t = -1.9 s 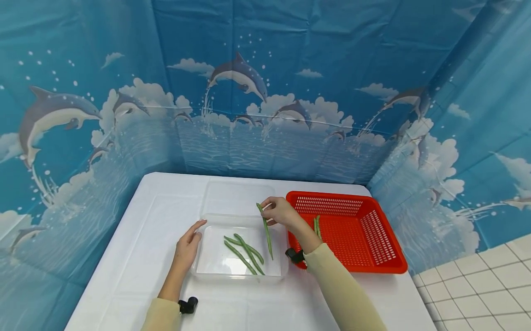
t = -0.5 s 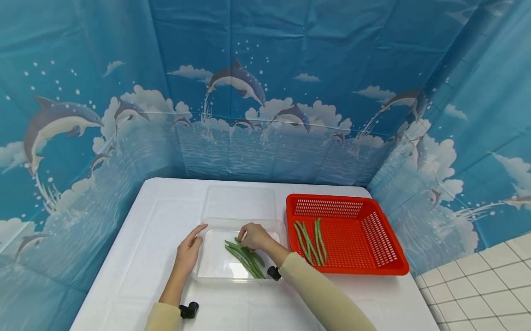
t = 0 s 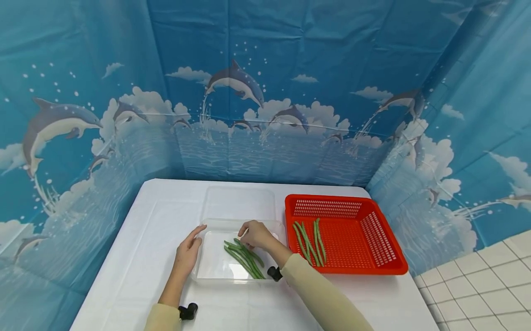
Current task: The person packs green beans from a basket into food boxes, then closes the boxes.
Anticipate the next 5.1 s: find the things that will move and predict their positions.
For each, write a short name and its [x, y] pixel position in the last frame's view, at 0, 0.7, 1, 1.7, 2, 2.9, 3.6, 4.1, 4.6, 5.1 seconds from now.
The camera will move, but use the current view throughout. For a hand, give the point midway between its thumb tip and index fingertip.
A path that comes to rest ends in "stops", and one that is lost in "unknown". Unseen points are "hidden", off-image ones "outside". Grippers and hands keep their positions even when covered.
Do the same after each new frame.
green bean: [320, 240] [320, 240] [320, 240] [320, 240] [320, 240] [320, 240] [314, 234] [304, 228] [285, 222] [264, 229]
right hand: [249, 239] [274, 216] [294, 215] [318, 219] unknown

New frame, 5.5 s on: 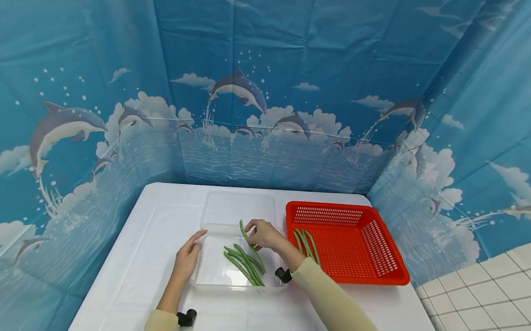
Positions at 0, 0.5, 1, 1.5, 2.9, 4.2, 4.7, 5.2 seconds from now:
green bean: [251, 246] [246, 258] [246, 259] [246, 262] stops
right hand: [254, 238] [251, 253] [252, 254] [253, 255] [295, 215] [320, 239] [317, 239] [311, 232]

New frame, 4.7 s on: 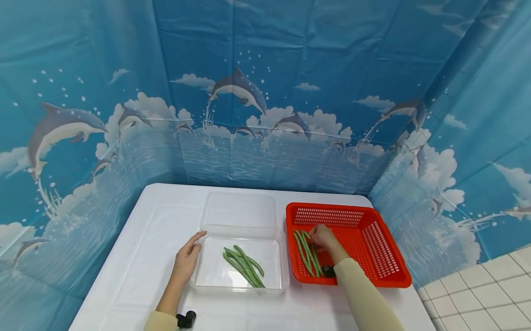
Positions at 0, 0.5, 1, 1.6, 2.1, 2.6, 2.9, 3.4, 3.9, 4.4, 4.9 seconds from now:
green bean: [314, 252] [311, 249] [303, 239] [285, 234] [263, 244] [250, 257] [248, 261] [250, 263] [254, 264] stops
right hand: [318, 240] [312, 234] [307, 223] [288, 216] [264, 227] [250, 242] [248, 248] [250, 252] [251, 246] [282, 222] [314, 221]

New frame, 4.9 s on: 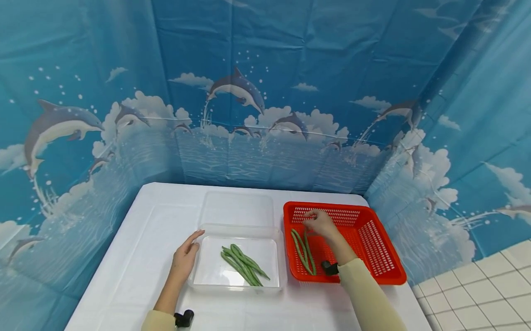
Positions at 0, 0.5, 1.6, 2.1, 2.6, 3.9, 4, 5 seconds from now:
green bean: [309, 252] [309, 252] [305, 249] [297, 243] [288, 235] [247, 258] stops
right hand: [311, 220] [320, 234] [310, 237] [300, 226] [291, 220] [248, 248] [247, 250] [249, 254]

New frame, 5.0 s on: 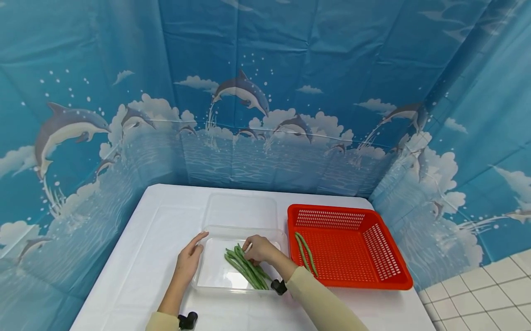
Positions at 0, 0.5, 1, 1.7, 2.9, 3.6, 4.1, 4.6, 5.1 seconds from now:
green bean: [309, 251] [309, 251] [309, 251] [309, 251] [309, 251] [306, 248] [302, 240] [293, 237] [272, 237]
right hand: [252, 256] [255, 251] [283, 225] [317, 234] [313, 244] [310, 240] [307, 231] [296, 223] [276, 229]

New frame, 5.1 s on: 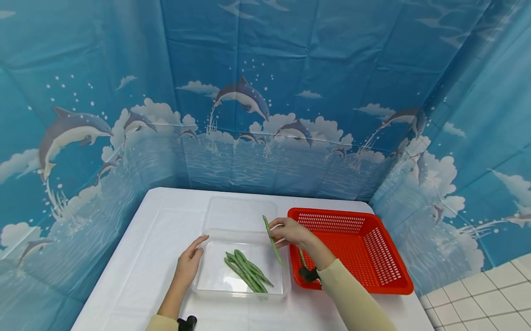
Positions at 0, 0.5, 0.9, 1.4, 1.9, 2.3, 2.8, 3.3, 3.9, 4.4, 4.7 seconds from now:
green bean: [272, 240] [256, 255] [252, 261] [252, 266] stops
right hand: [276, 232] [258, 245] [254, 254] [254, 261] [254, 261] [254, 261] [264, 242] [289, 228] [310, 235] [315, 242] [314, 243]

